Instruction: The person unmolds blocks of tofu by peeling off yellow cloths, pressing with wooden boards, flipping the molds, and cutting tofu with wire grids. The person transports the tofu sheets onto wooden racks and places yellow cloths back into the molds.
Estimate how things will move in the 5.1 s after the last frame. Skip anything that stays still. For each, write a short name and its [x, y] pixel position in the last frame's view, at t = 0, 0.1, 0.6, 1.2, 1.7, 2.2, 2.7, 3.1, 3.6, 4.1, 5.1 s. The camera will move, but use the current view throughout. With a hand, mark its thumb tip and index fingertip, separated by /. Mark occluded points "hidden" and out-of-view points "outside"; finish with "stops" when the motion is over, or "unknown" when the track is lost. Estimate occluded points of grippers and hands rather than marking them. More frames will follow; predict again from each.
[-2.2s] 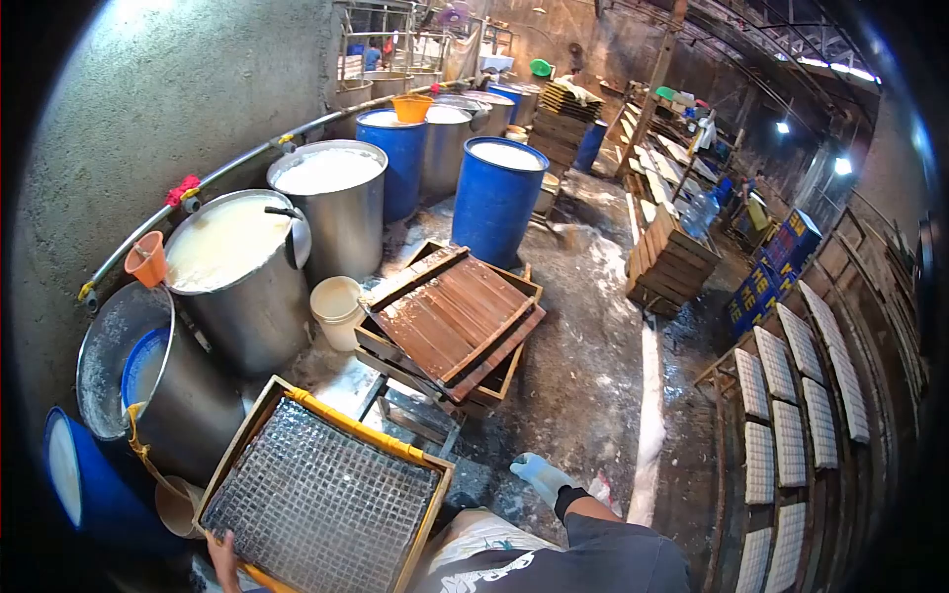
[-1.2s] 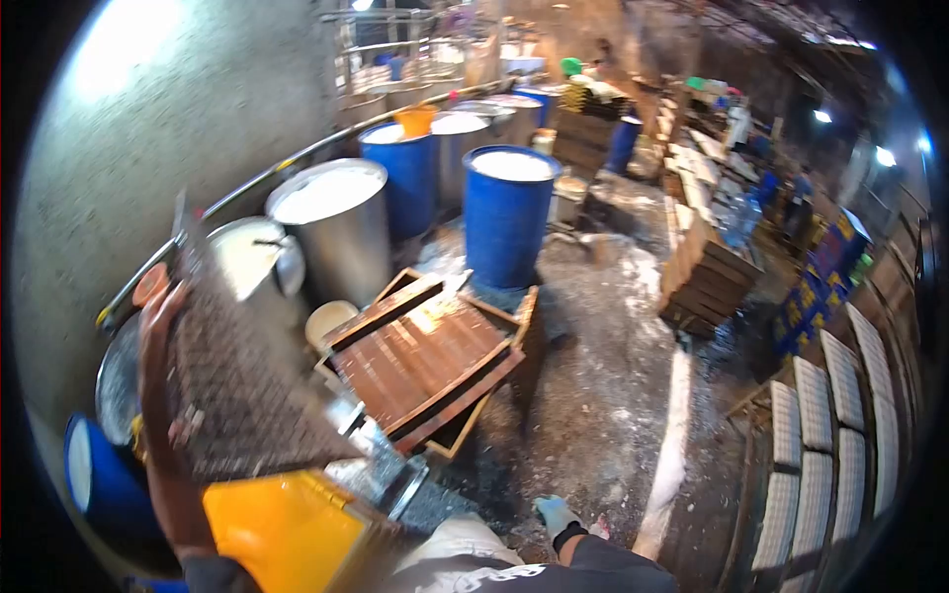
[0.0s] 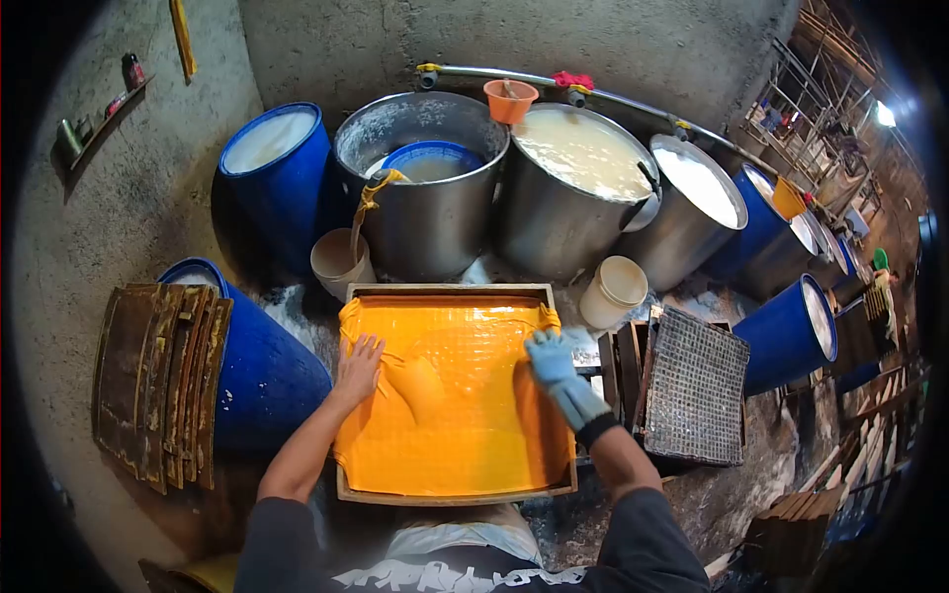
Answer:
yellow cloth: [449, 397] [454, 396] [452, 395] [461, 436] [452, 381] [447, 368] [449, 331] [462, 263] [329, 365] [336, 361] [449, 289]
left hand: [380, 366]/[381, 340] [370, 364]/[372, 343] [357, 405]/[348, 397] [331, 540]/[326, 539] [356, 435]/[353, 426] [334, 390]/[334, 387] [293, 305]/[293, 298] [348, 273]/[339, 250] [291, 365]/[297, 364] [278, 440]/[281, 444] [264, 500]/[271, 502]
right hand: [532, 355]/[531, 347] [537, 331]/[535, 324] [558, 384]/[557, 375] [677, 528]/[670, 509] [560, 437]/[559, 435] [555, 425]/[555, 414] [616, 317]/[617, 306] [580, 300]/[576, 276] [586, 361]/[582, 358] [569, 432]/[570, 410] [601, 439]/[605, 431]

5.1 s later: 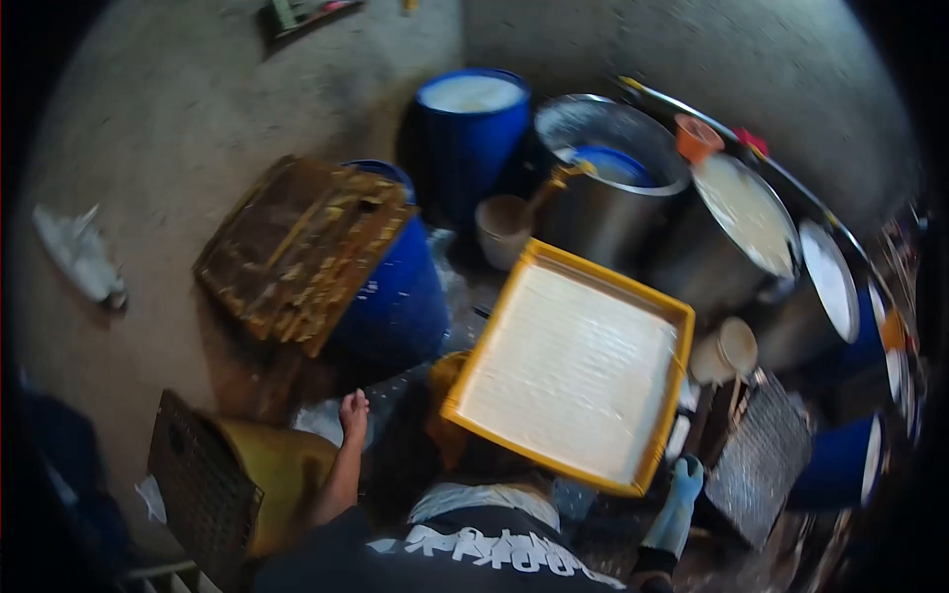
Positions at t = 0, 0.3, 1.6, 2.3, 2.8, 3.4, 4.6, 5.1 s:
yellow cloth: [452, 393] [452, 393] [452, 393] [452, 393] [452, 393] [452, 393] [705, 434] [702, 364]
brown wooden pressing board: [282, 245] [276, 242] hidden [601, 365] [590, 356] [589, 346] [640, 402] [601, 355]
left hand: [359, 389]/[362, 394] [252, 328]/[270, 336] unknown
right hand: [680, 461]/[685, 456] [569, 396]/[574, 385] unknown

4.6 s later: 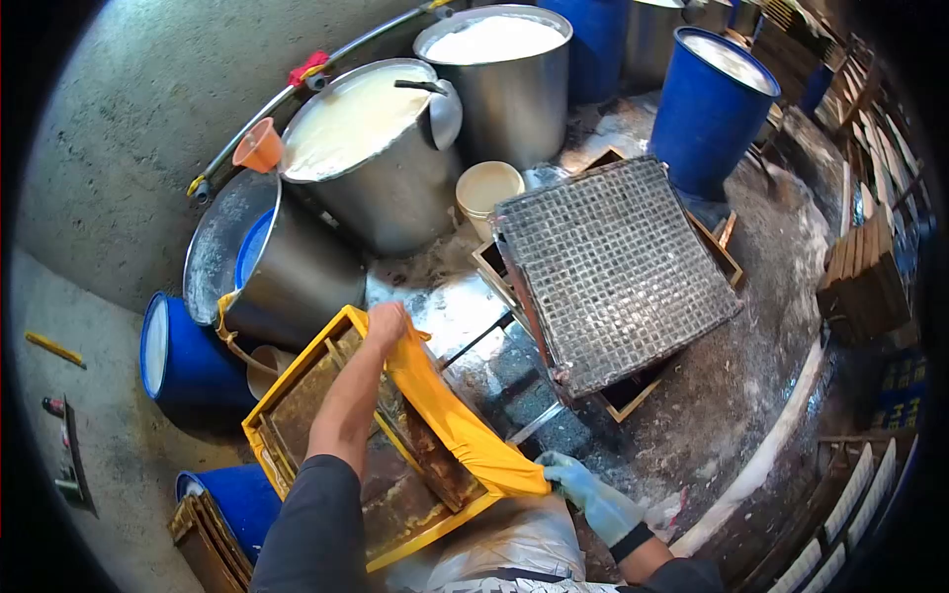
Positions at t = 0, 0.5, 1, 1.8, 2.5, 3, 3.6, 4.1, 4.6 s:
yellow cloth: [452, 415] [342, 421] [354, 426] [263, 498] [521, 462] [514, 478] [488, 508] [455, 564] [324, 363]
slatted wooden mold box: [378, 445] [361, 444] [370, 452] [240, 510] [395, 443] [391, 445] stops
brown wooden pressing board: [378, 460] [308, 479] [339, 473] [208, 527] hidden hidden hidden hidden hidden
left hand: [397, 314]/[394, 318] [275, 452]/[263, 451] [311, 520]/[314, 519] [187, 558]/[183, 555] [423, 555]/[438, 542] [391, 556]/[401, 541] [384, 574]/[380, 572] outside [285, 490]/[274, 481]
right hand: [537, 471]/[530, 465] [410, 481]/[409, 469] [388, 439]/[417, 402] [315, 500]/[334, 481] [540, 505]/[548, 482] [512, 497]/[518, 478] [521, 528]/[517, 496] [610, 504]/[608, 501] [406, 366]/[390, 331]

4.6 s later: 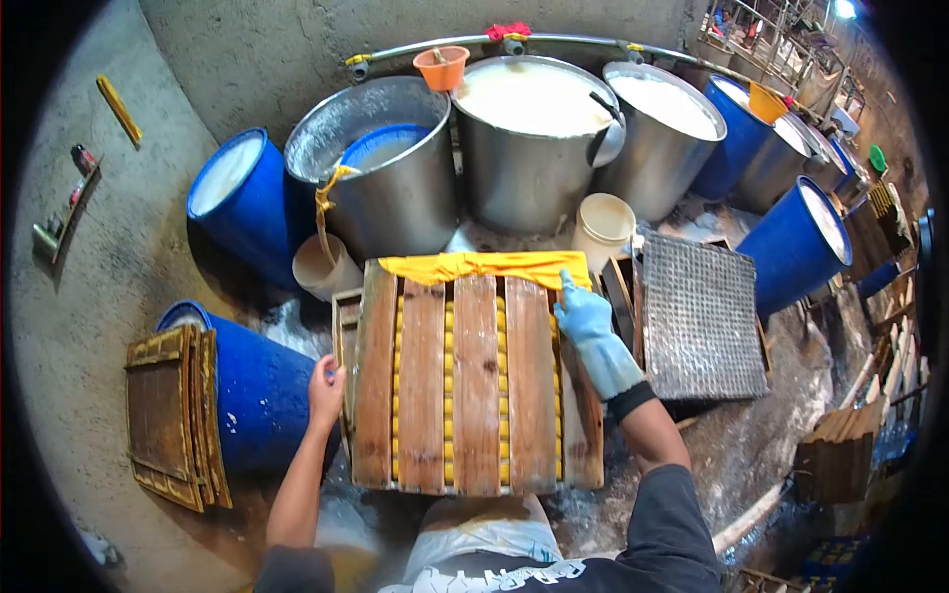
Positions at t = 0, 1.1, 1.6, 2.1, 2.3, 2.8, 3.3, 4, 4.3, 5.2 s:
yellow cloth: [489, 268] [478, 374] stops
slatted wooden mold box: [474, 378] [476, 370] [459, 344] [785, 261] [815, 241] [720, 307] [679, 336] stops
metal wire cutting grid: hidden hidden hidden [478, 382] [478, 382] [491, 364] [470, 372] [374, 412] [303, 582] outside
left hand: [343, 370]/[332, 356] [345, 356]/[377, 372] [303, 329]/[350, 333] [512, 219]/[523, 223] [535, 268]/[548, 264] [390, 377]/[385, 369] [368, 392]/[365, 391] [288, 461]/[308, 468] outside/[344, 589] outside
right hand: [561, 307]/[567, 273] [592, 364]/[585, 365] [636, 317]/[629, 311] [916, 279]/[901, 268] [844, 218]/[841, 223] [659, 330]/[674, 323] [581, 375]/[585, 380] [552, 371]/[545, 359] [388, 544]/[370, 533] outside

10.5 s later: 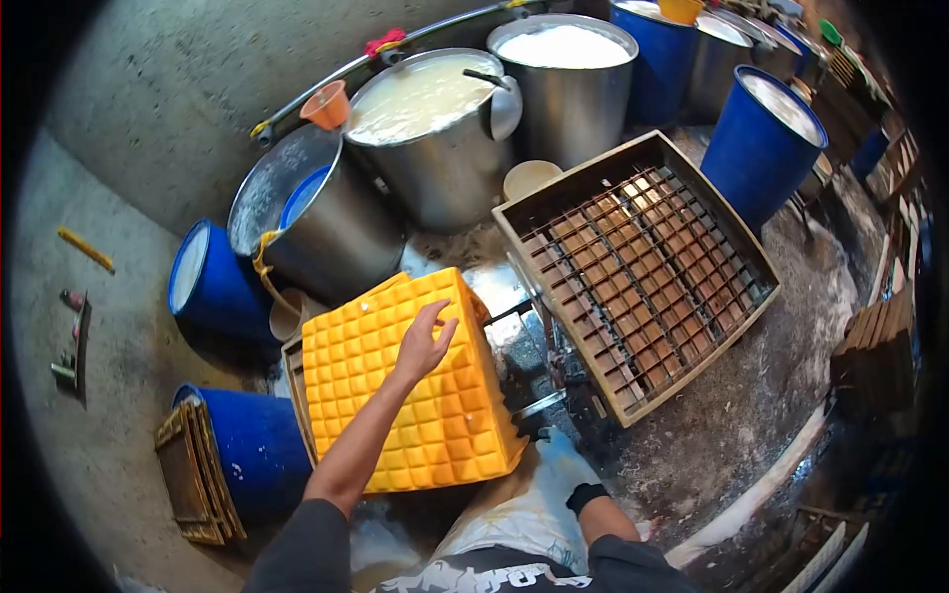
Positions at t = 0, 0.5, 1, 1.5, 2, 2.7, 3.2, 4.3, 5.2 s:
yellow cloth: [400, 388] [413, 386] [390, 389] [271, 430] [170, 430] [232, 428] [284, 397] [284, 397] hidden
white tofu slab: hidden hidden hidden [307, 424] [307, 424] [307, 424] [346, 391] [346, 564] hidden
left hand: [456, 325]/[447, 304] [492, 303]/[487, 304] [418, 234]/[425, 239] [238, 293]/[247, 289] [104, 313]/[111, 302] [203, 370]/[203, 369] [304, 415]/[327, 419] [302, 440]/[333, 453] outside
right hand: [535, 442]/[538, 431] [524, 436]/[518, 427] [508, 480]/[501, 466] [276, 499]/[279, 484] [137, 485]/[136, 477] [260, 434]/[271, 421] [483, 331]/[492, 330] [469, 591]/[461, 571] unknown

